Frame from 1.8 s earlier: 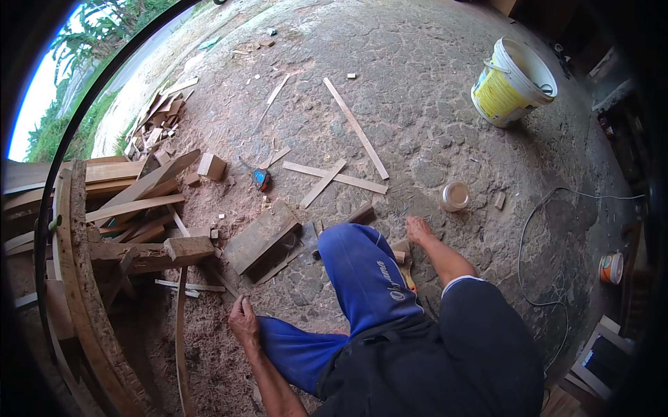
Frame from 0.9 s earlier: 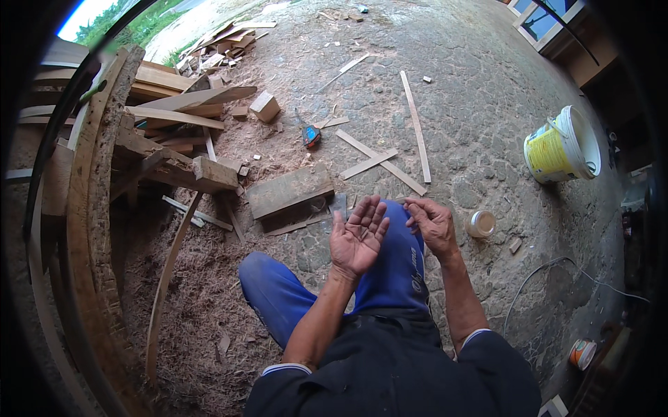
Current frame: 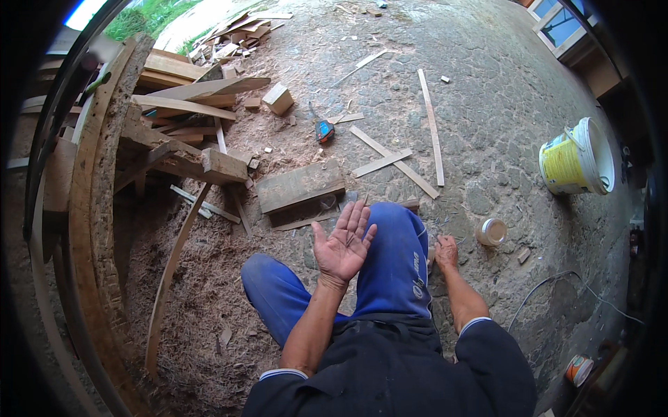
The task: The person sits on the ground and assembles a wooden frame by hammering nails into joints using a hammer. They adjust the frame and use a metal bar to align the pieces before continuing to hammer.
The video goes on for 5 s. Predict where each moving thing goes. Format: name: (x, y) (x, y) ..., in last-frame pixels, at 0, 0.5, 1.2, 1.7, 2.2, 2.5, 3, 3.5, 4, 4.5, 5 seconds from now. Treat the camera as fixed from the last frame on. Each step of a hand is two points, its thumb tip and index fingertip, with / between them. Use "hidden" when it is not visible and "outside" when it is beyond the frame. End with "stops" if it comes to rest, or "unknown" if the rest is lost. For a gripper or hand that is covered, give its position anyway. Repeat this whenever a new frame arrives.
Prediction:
hammer with green handle: (97, 83) (97, 83) (97, 83) (97, 83) (97, 83) (97, 83) (97, 83) (97, 83) (97, 83) (117, 93) (67, 77)
bunch of small nails: (348, 237) (323, 277) (323, 279) (325, 273) (345, 243) (336, 230) (381, 232) (377, 236) (204, 214) hidden hidden
left hand: (312, 221)/(354, 203) (334, 245)/(345, 237) (330, 253)/(339, 248) (330, 250)/(338, 244) (317, 227)/(345, 227) (303, 222)/(322, 219) (326, 241)/(340, 240) (236, 306)/(268, 300) (42, 193)/(48, 193) (66, 167)/(75, 169) (68, 167)/(75, 170)
right hand: (434, 245)/(436, 236) (433, 236)/(436, 236) (440, 234)/(443, 233) (448, 230)/(447, 232) (370, 225)/(370, 226) (322, 240)/(324, 231) (331, 240)/(339, 233) (206, 351)/(228, 333) (30, 159)/(38, 145) (133, 100)/(145, 85) (72, 88)/(85, 89)

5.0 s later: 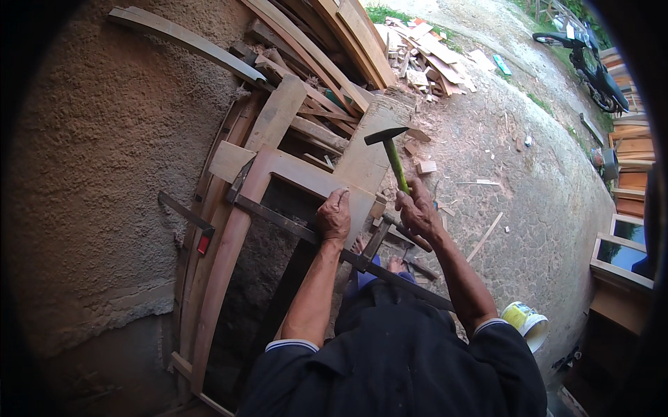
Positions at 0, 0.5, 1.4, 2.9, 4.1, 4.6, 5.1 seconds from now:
hammer with green handle: (394, 160) (374, 195) (368, 196) (370, 198) (339, 191) (357, 169) (350, 164)
left hand: (346, 192)/(344, 191) (348, 193)/(347, 190) (336, 190)/(334, 184) (338, 191)/(338, 186) (338, 203)/(359, 213) (324, 209)/(337, 209) (352, 204)/(346, 203)
right hand: (400, 192)/(399, 188) (396, 231)/(387, 199) (397, 234)/(381, 201) (393, 239)/(382, 201) (356, 233)/(355, 222) (358, 202)/(359, 200) (359, 198)/(359, 195)

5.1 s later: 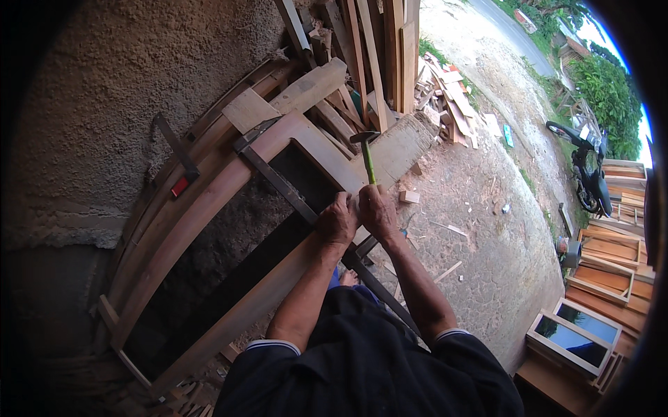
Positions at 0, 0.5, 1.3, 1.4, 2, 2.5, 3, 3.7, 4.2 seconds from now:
hammer with green handle: (368, 163) (363, 164) (371, 204) (372, 203) (370, 206) (377, 205) (368, 202) (378, 196) (373, 189)
left hand: (355, 200)/(348, 198) (357, 197)/(353, 196) (353, 195)/(351, 192) (349, 194)/(346, 187) (340, 199)/(335, 180) (342, 197)/(334, 180) (340, 197)/(334, 180) (347, 190)/(341, 184) (369, 199)/(375, 220)
right hand: (362, 197)/(364, 194) (357, 199)/(361, 192) (388, 245)/(383, 213) (388, 245)/(384, 212) (384, 248)/(380, 214) (384, 244)/(385, 211) (384, 247)/(381, 212) (383, 245)/(383, 211) (374, 232)/(371, 226)

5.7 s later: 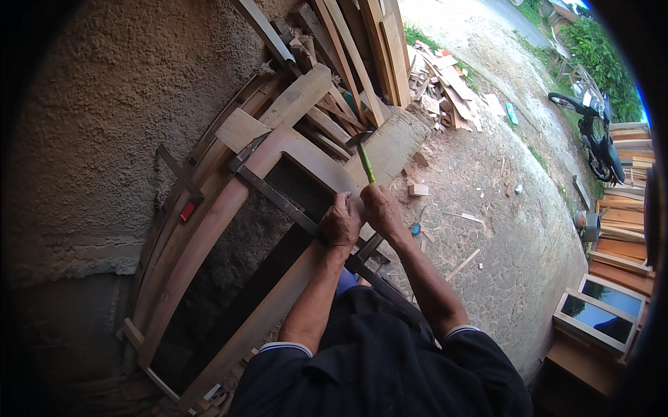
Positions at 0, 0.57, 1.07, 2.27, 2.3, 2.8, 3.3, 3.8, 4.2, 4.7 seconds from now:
hammer with green handle: (365, 163) (365, 163) (360, 165) (379, 208) (378, 203) (375, 205) (380, 207) (379, 206) (376, 209) (371, 185)
left hand: (353, 201)/(347, 195) (357, 202)/(351, 197) (356, 200)/(355, 201) (349, 197)/(344, 188) (346, 196)/(340, 184) (340, 195)/(334, 176) (341, 198)/(334, 181) (341, 197)/(334, 179) (339, 196)/(334, 180) (363, 200)/(372, 204)
right hand: (364, 198)/(367, 195) (361, 202)/(366, 196) (362, 200)/(362, 185) (395, 247)/(390, 215) (394, 246)/(390, 214) (398, 241)/(388, 211) (398, 240)/(391, 211) (396, 244)/(388, 214) (398, 244)/(387, 215) (371, 227)/(367, 221)

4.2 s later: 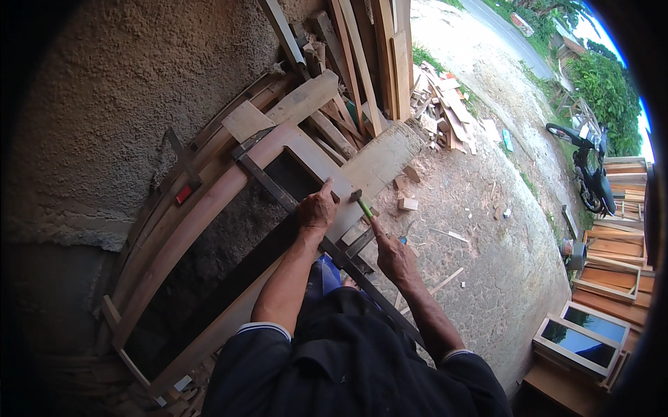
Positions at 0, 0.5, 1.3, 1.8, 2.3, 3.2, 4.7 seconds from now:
hammer with green handle: (366, 211) (364, 186) (317, 150) (312, 137) (312, 132) (330, 139) (306, 137)
bunch of small nails: hidden hidden (301, 182) (297, 162) (298, 155) hidden hidden
left hand: (332, 195)/(329, 180) (356, 199)/(364, 206) (291, 163)/(314, 177) (299, 164)/(300, 162) (300, 156)/(302, 155) (291, 140)/(293, 141) (287, 139)/(284, 138)
right hand: (384, 247)/(377, 217) (361, 226)/(357, 220) (312, 181)/(316, 183) (304, 160)/(306, 166) (305, 150)/(305, 159) (329, 167)/(336, 141) (325, 171)/(320, 144)

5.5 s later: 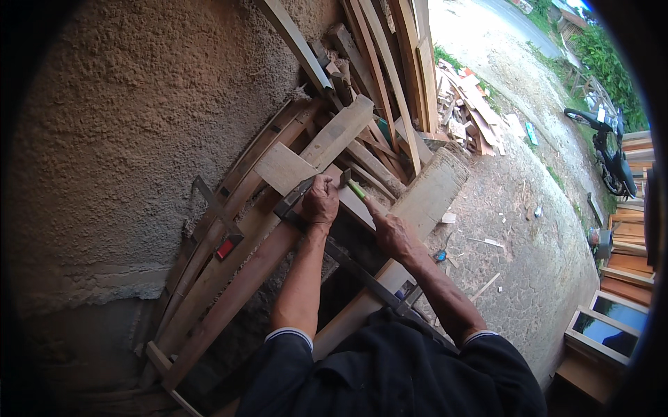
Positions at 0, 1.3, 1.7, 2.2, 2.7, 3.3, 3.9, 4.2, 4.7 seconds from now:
hammer with green handle: (358, 192) (356, 180) (359, 176) (368, 181) (372, 181) (352, 196) stops
left hand: (332, 182)/(329, 180) (331, 202)/(335, 190) (342, 206)/(347, 208) (331, 191)/(331, 190) (332, 191)/(331, 191) (335, 191)/(333, 195) (327, 191)/(324, 188) stops
right hand: (381, 227)/(368, 198) (350, 215)/(350, 211) (350, 207)/(352, 208) (366, 210)/(365, 196) (376, 216)/(373, 193) (382, 230)/(366, 203) stops

